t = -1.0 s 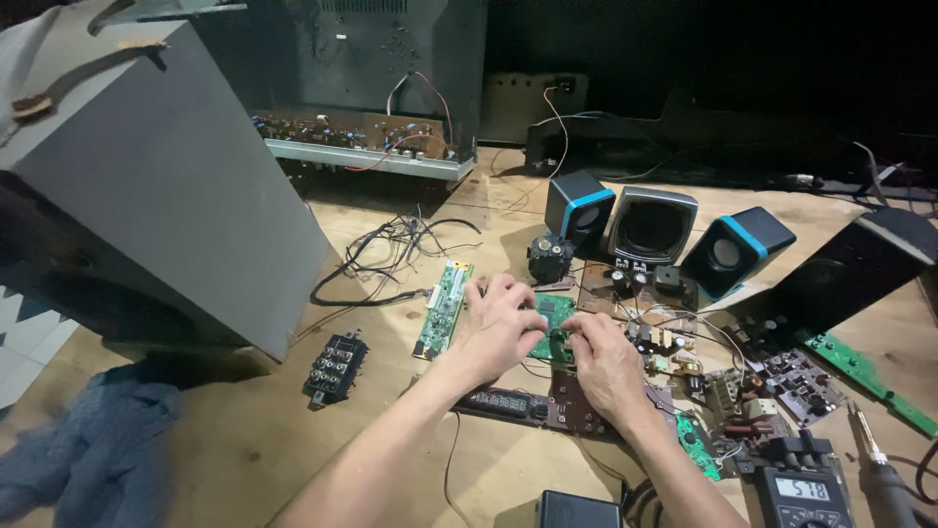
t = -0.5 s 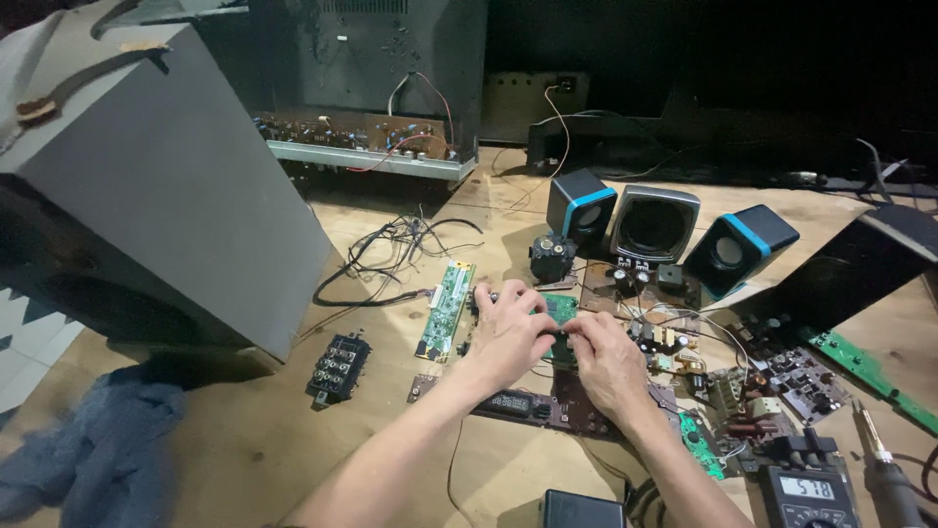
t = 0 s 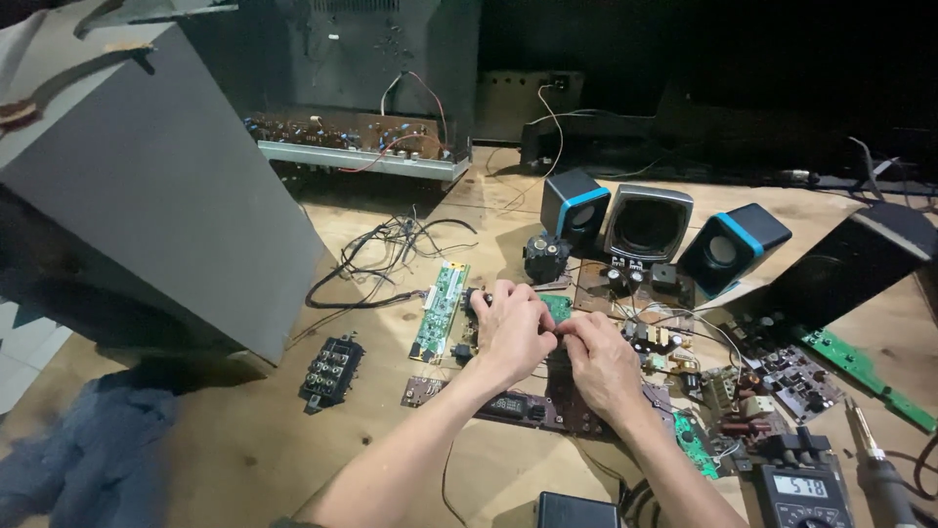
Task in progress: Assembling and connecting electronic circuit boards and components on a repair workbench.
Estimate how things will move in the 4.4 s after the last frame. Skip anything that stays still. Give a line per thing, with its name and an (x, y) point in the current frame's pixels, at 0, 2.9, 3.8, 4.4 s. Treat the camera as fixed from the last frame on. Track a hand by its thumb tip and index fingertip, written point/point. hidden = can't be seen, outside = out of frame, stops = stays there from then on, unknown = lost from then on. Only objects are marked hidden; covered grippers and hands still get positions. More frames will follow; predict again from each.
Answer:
left hand: (546, 337)/(546, 336) (74, 445)/(74, 455) (56, 449)/(42, 478) unknown

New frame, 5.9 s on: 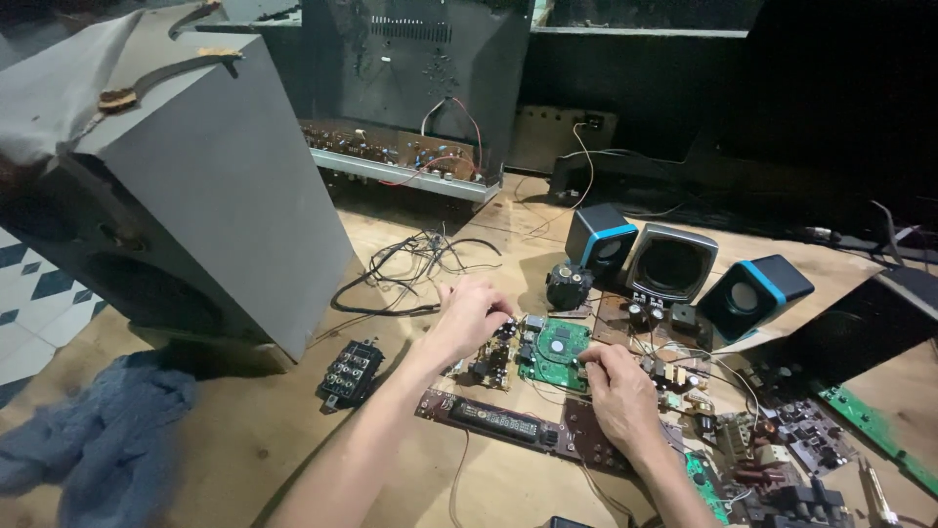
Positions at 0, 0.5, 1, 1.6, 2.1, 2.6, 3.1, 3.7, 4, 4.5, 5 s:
left hand: (507, 315)/(512, 323) (513, 319)/(517, 327) (551, 341)/(546, 345) (567, 362)/(565, 359) (561, 358)/(566, 368) (565, 355)/(559, 369) (536, 318)/(546, 334) (499, 320)/(512, 330) (517, 318)/(518, 320) (521, 320)/(521, 325) (565, 359)/(560, 357)

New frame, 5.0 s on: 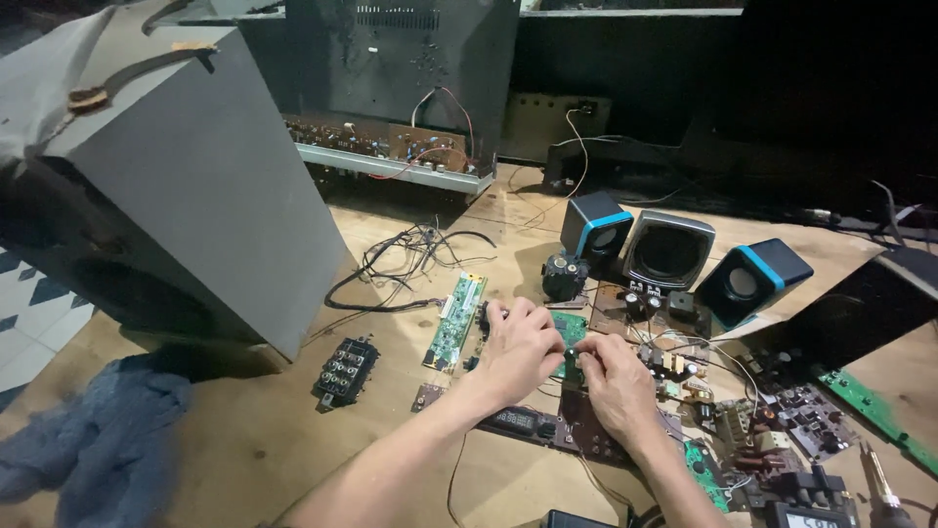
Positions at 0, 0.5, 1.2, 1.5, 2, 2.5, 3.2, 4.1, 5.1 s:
left hand: (561, 350)/(557, 348) (557, 346)/(565, 357) (564, 348)/(557, 347) (544, 319)/(551, 329) (495, 311)/(508, 321) (494, 302)/(502, 310) (495, 306)/(503, 326) (549, 339)/(545, 342) (534, 310)/(534, 317)

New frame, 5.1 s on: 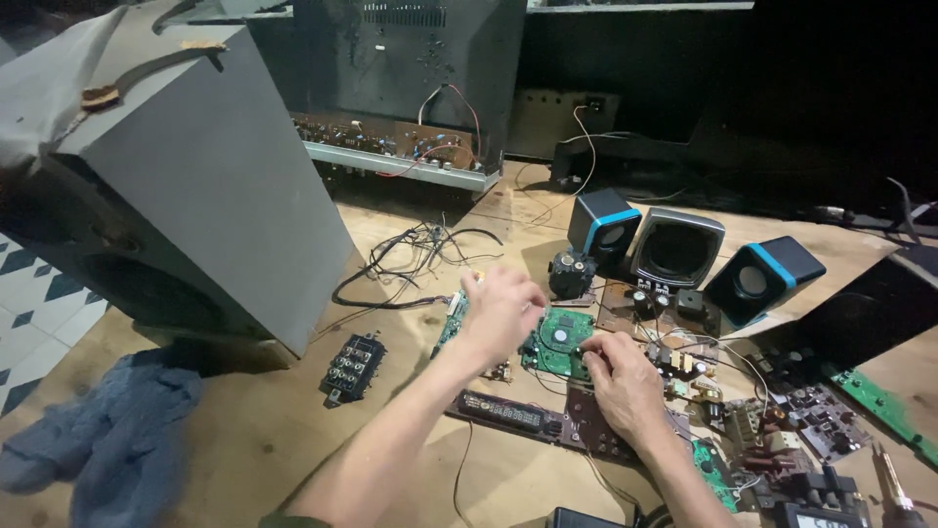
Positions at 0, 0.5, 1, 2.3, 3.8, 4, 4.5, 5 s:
left hand: (540, 307)/(541, 314) (517, 306)/(516, 315) (510, 305)/(517, 315) (566, 348)/(566, 353) (501, 307)/(509, 314) (510, 318)/(518, 315) (523, 311)/(520, 317) (526, 309)/(523, 320)

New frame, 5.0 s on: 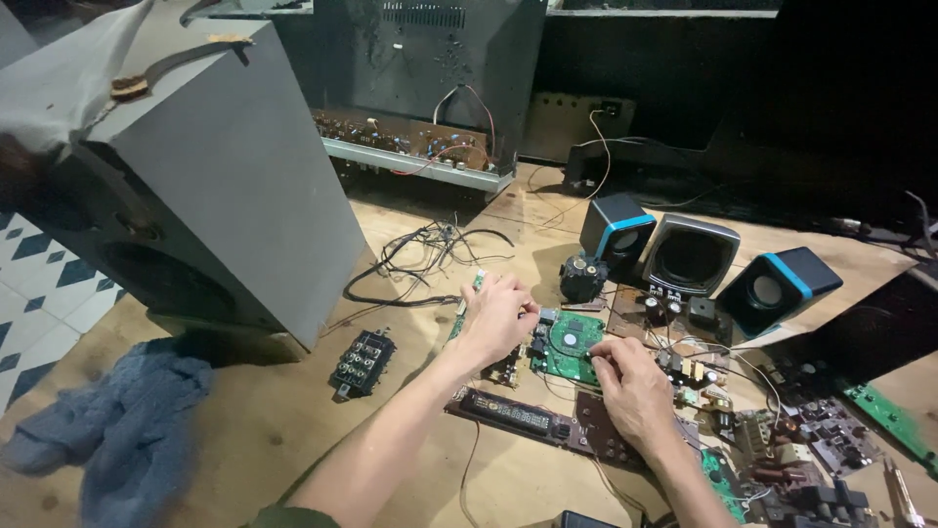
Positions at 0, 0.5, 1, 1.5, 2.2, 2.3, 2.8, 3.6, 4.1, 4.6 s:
left hand: (536, 310)/(532, 321) (535, 312)/(533, 322) (572, 351)/(569, 351) (578, 359)/(576, 352) (572, 361)/(577, 354) (571, 360)/(578, 353) (568, 350)/(573, 348) (569, 355)/(574, 351) (546, 328)/(543, 336) (552, 337)/(548, 340)

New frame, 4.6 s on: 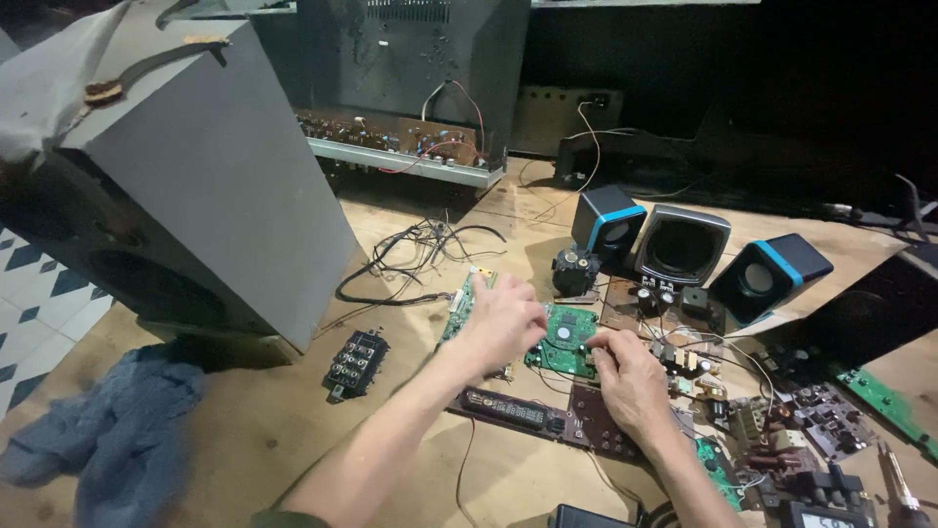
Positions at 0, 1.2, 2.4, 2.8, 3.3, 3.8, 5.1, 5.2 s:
left hand: (546, 331)/(542, 333) (566, 343)/(566, 340) (565, 341)/(577, 353) (564, 343)/(579, 354) (568, 340)/(572, 351) (537, 302)/(545, 314) (569, 346)/(572, 355) (571, 343)/(571, 354)

